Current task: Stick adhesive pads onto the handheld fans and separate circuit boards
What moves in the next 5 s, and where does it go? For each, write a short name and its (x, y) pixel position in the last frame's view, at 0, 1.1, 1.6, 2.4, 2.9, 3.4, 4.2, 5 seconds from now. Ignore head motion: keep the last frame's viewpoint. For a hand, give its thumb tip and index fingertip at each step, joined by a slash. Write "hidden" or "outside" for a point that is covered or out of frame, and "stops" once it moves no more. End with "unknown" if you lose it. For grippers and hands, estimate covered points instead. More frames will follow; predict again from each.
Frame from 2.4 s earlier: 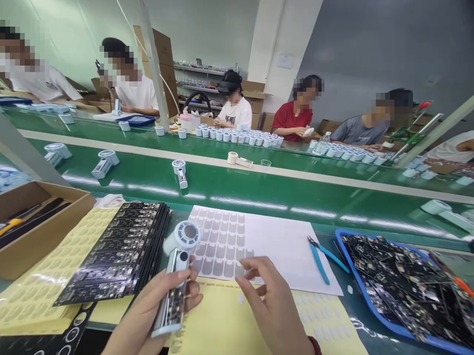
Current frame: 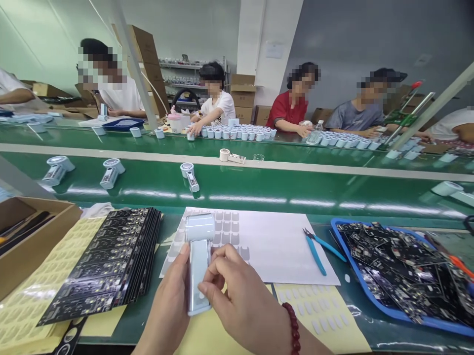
light blue handheld fan: (199, 261) (246, 185) stops
light blue handheld fan: (190, 176) (190, 176) (207, 168) (181, 281) (171, 287) (172, 287) (145, 283) (154, 290)
left hand: (189, 242)/(203, 239) (222, 176)/(214, 172) (218, 172)/(216, 174) (191, 262)/(190, 263) (182, 263)/(179, 267) (181, 262)/(178, 268) (168, 273)/(170, 269) (182, 279)/(184, 272)

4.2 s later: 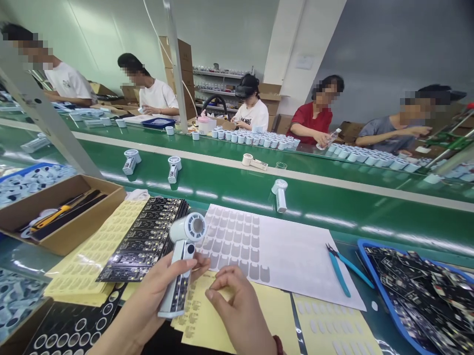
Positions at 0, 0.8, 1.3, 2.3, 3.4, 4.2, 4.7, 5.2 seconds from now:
light blue handheld fan: (182, 262) (190, 270) (197, 257) (226, 247) (253, 187) stops
light blue handheld fan: (174, 169) (174, 169) (174, 169) (174, 169) hidden hidden (207, 264) (203, 271)
left hand: (201, 258)/(201, 255) (213, 266)/(211, 261) (211, 250)/(208, 251) (221, 238)/(229, 237) unknown
right hand: (209, 290)/(210, 294) (214, 296)/(216, 301) (222, 275)/(224, 286) (241, 264)/(237, 270) unknown

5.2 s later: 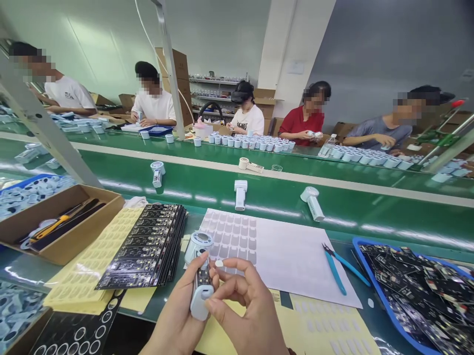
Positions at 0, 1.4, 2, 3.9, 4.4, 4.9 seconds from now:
light blue handheld fan: (201, 275) (192, 277) (210, 264) (226, 187) stops
light blue handheld fan: (157, 174) (157, 174) (157, 174) (182, 174) (197, 201) (200, 233)
left hand: (210, 257)/(207, 259) (205, 279)/(208, 278) (222, 259)/(221, 254) (191, 172)/(186, 172) (195, 199)/(207, 203) unknown
right hand: (209, 305)/(219, 270) (206, 322)/(200, 322) (219, 294)/(221, 299) (257, 225)/(250, 212) (256, 219)/(256, 209) (220, 295)/(228, 263)

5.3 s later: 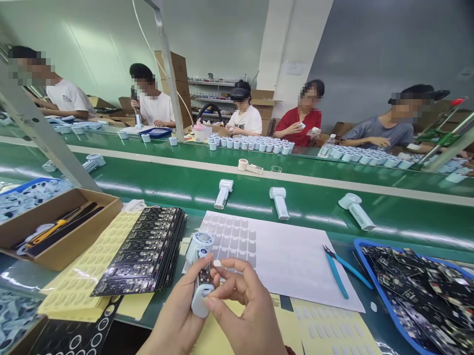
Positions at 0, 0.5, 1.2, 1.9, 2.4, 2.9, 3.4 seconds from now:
light blue handheld fan: (201, 274) (195, 279) (186, 287) (193, 280) (191, 275) (212, 268) (215, 265)
right hand: (209, 303)/(216, 269) (208, 306)/(213, 267) (199, 346)/(193, 344) (199, 339)/(199, 340) (204, 329)/(208, 335) (212, 294)/(213, 302) (210, 293)/(214, 298)

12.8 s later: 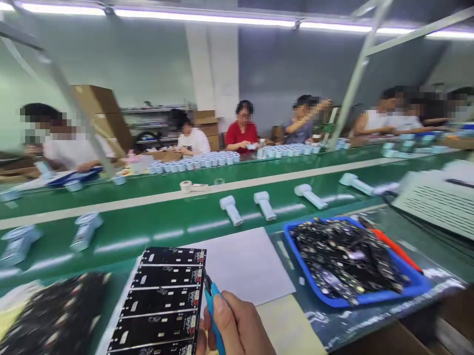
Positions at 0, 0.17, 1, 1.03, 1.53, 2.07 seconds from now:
blue-handled cutters: (214, 308) (272, 277) (359, 247) (359, 247) (355, 250) (359, 256)
right hand: (231, 282)/(219, 324) (277, 262)/(264, 295) (372, 231)/(363, 257) (370, 230)/(363, 257) (366, 232)/(360, 259) (364, 246)/(361, 276)

